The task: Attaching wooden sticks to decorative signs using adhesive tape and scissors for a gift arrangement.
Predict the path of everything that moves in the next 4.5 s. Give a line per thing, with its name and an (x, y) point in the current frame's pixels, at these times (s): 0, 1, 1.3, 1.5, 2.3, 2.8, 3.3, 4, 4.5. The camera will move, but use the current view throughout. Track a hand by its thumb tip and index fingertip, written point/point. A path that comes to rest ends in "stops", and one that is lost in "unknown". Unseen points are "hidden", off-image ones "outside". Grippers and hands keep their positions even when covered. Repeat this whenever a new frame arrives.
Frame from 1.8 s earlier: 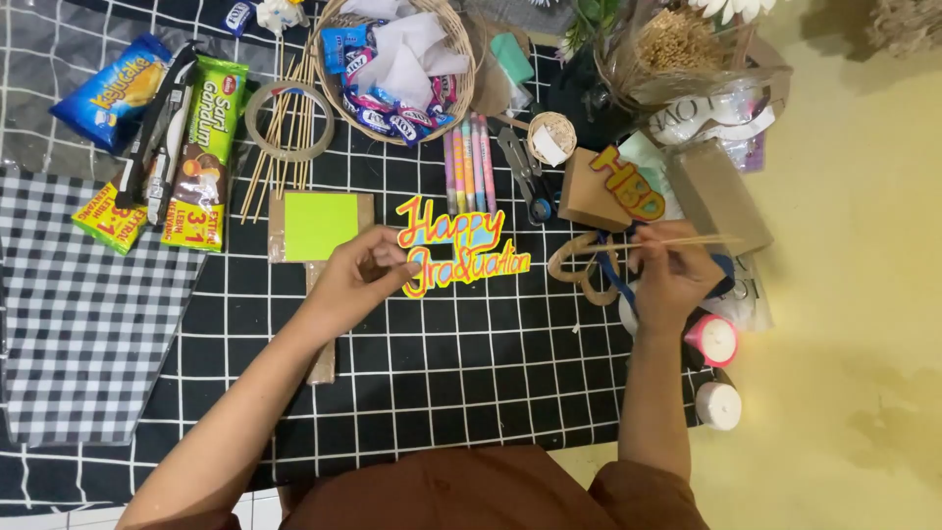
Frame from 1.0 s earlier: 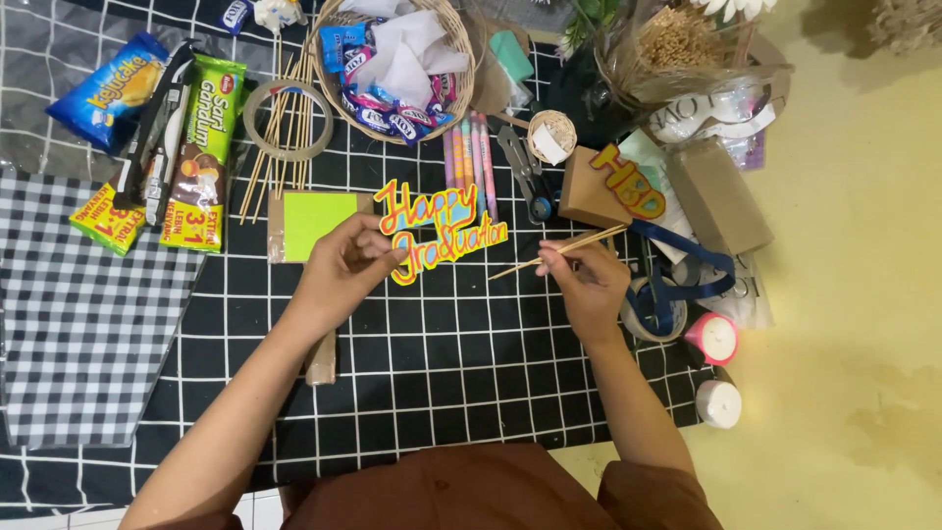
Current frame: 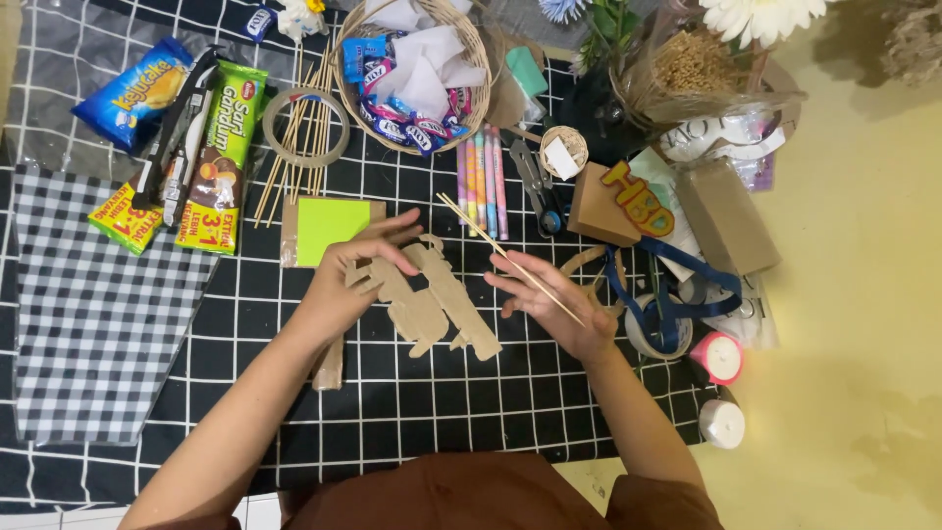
Happy Graduation cardboard sign: (427, 299) (418, 274) (422, 270) (416, 265) stops
pair of wooden sticks: (509, 259) (466, 307) (466, 296) (469, 295) (474, 291) (476, 286) stops
left hand: (401, 285)/(415, 269) (363, 225)/(424, 232) (406, 280)/(422, 241) (398, 263)/(407, 242) (399, 264)/(412, 235) (408, 262)/(424, 232) stops
right hand: (615, 328)/(513, 256) (492, 344)/(468, 315) (502, 315)/(483, 305) (501, 314)/(487, 301) (496, 304)/(485, 289) (496, 300)/(487, 286) stops

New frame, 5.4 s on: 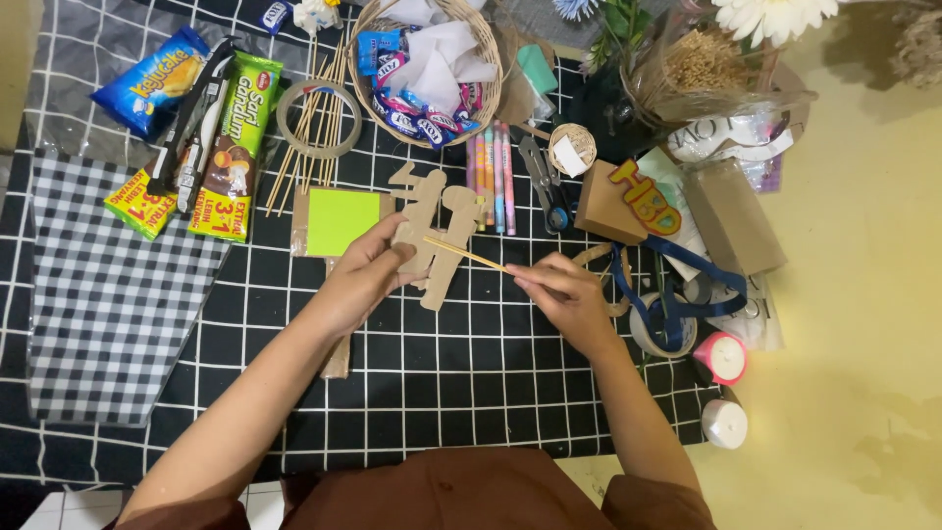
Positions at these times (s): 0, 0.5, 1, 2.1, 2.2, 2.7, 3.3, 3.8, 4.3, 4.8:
Happy Graduation cardboard sign: (436, 233) (436, 237) (445, 264) stops
pair of wooden sticks: (487, 264) (484, 267) (496, 284) (497, 284) (497, 284) (485, 280) (486, 282) (476, 282) (454, 266) (452, 270)
left hand: (409, 252)/(418, 213) (423, 240)/(426, 215) (435, 268)/(408, 211) (430, 280)/(420, 252) (430, 278)/(420, 253) (431, 276)/(421, 252) (434, 292)/(450, 280) (445, 291)/(455, 277) (450, 300)/(465, 285) (385, 214)/(395, 204)
right hand: (516, 281)/(507, 268) (512, 282)/(500, 269) (518, 298)/(505, 286) (526, 301)/(513, 289) (526, 301)/(513, 289) (511, 295)/(495, 288) (511, 297)/(499, 289) (477, 274)/(462, 255) (471, 276)/(448, 264) (467, 291)/(448, 278)

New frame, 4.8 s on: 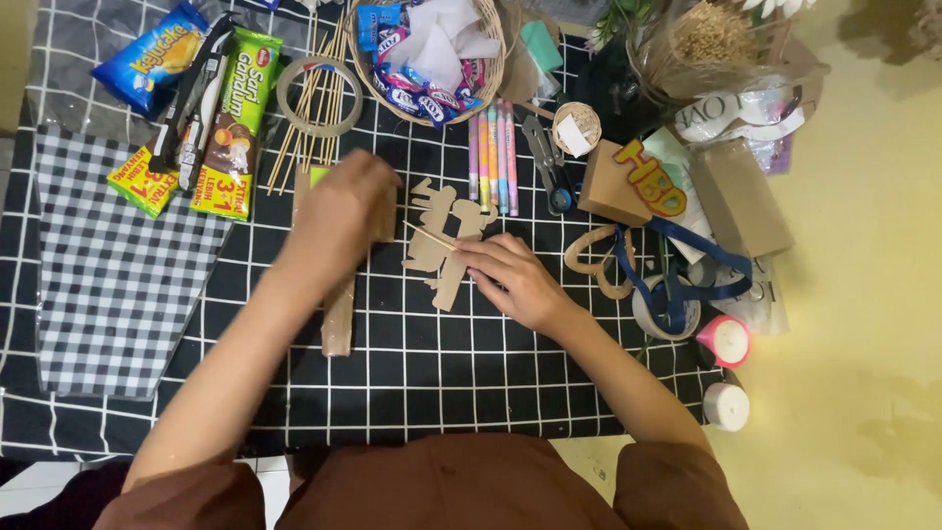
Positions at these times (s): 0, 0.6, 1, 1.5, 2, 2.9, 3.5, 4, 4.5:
pair of wooden sticks: (453, 249) (471, 255) (477, 260) (480, 263) (482, 272) (482, 259) (480, 258) (492, 262) (492, 262)
thin roll of clear tape: (319, 96) (314, 107) (360, 186) (367, 199) (378, 204) (383, 202) (376, 197) (446, 222) (464, 241)
left hand: (387, 193)/(397, 182) (330, 146)/(324, 138) (392, 219)/(400, 229) (401, 240)/(409, 248) (414, 256)/(412, 255) (420, 239)/(421, 243) (411, 236)/(419, 230) (433, 261)/(430, 194) (446, 292)/(471, 258)
right hand: (469, 270)/(449, 257) (489, 274)/(477, 266) (495, 278)/(486, 270) (495, 276)/(482, 261) (508, 282)/(504, 278) (492, 267)/(485, 263) (492, 268)/(488, 258) (505, 245)/(506, 211) (485, 237)/(476, 209)

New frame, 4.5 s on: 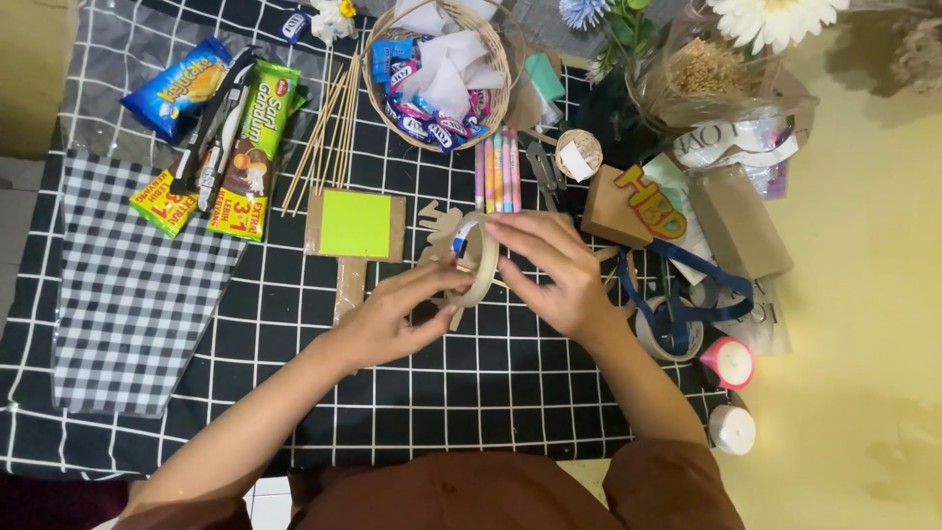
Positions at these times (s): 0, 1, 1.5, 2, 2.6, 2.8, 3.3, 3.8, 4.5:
thin roll of clear tape: (473, 261) (473, 291) (477, 307) (414, 251) (421, 257) (423, 260) (429, 276) (440, 277) (442, 269)
left hand: (454, 310)/(479, 278) (471, 333)/(487, 332) (473, 333)/(476, 339) (442, 289)/(454, 265) (405, 252)/(429, 238) (426, 277)/(451, 258) (461, 312)/(476, 287) (459, 311)/(490, 286) (445, 284)/(479, 269)
right hand: (493, 257)/(485, 230) (499, 250)/(466, 246) (476, 261)/(453, 257) (472, 282)/(456, 285) (458, 286)/(439, 264) (458, 289)/(442, 275) (458, 292)/(461, 304) (455, 303)/(475, 302) (471, 287)/(463, 291)

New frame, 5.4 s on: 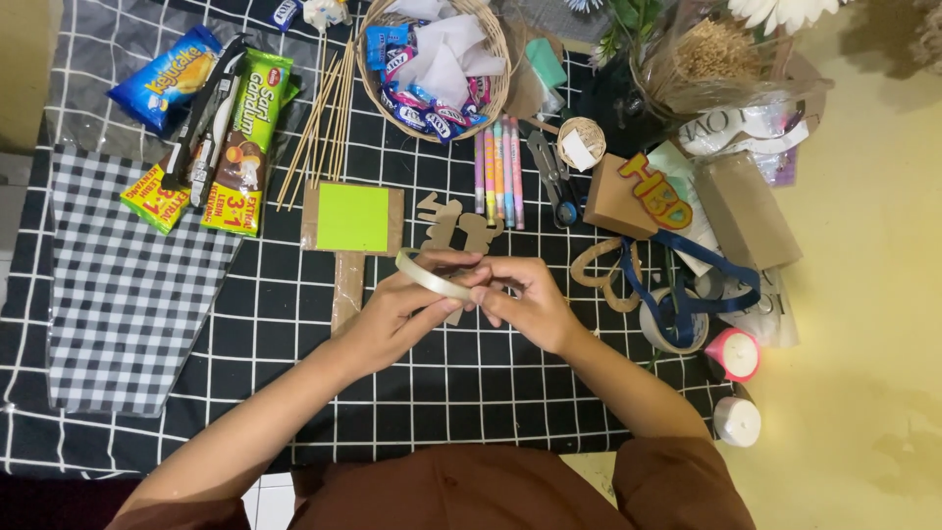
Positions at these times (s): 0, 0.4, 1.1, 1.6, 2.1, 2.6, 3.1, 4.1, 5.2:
thin roll of clear tape: (437, 277) (434, 290) (437, 309) (437, 314) (449, 318) (450, 319) (446, 315) (450, 317) (450, 322)
left hand: (457, 299)/(486, 279) (426, 275)/(444, 319) (451, 310)/(452, 321) (453, 320)/(456, 325) (452, 327)/(461, 333) (457, 323)/(471, 329) (456, 318)/(466, 326) (456, 316)/(470, 326) (453, 323)/(468, 333)
right hand: (471, 292)/(456, 297) (480, 296)/(490, 283) (480, 320)/(462, 314) (477, 318)/(460, 318) (480, 330)/(477, 328) (480, 321)/(482, 326) (475, 322)/(478, 324) stops

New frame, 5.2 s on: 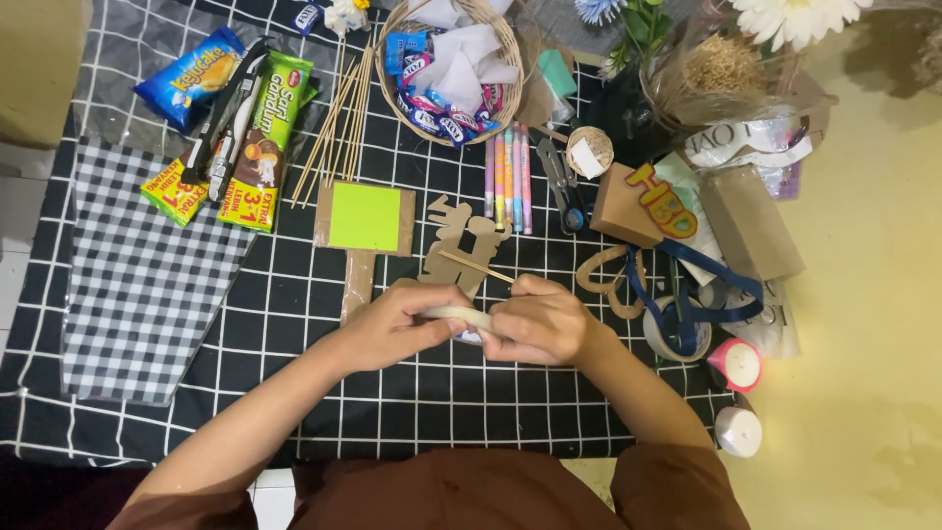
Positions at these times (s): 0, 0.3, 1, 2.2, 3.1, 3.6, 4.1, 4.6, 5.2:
thin roll of clear tape: (459, 319) (459, 323) (465, 326) (456, 345) (452, 343) (453, 345) (459, 342) (465, 326) (454, 318)
left hand: (463, 320)/(477, 331) (466, 326)/(478, 337) (465, 327)/(473, 340) (462, 329)/(478, 344) (448, 312)/(474, 323) (450, 320)/(476, 331) (455, 314)/(482, 320) (508, 375)/(496, 279) (489, 319)/(491, 269)
right hand: (480, 326)/(490, 329) (478, 332)/(490, 335) (479, 331)/(494, 330) (493, 347)/(478, 348) (485, 333)/(471, 324) (486, 335)/(476, 334) (487, 329)/(478, 326) (475, 311)/(478, 305) (480, 315)/(480, 313)

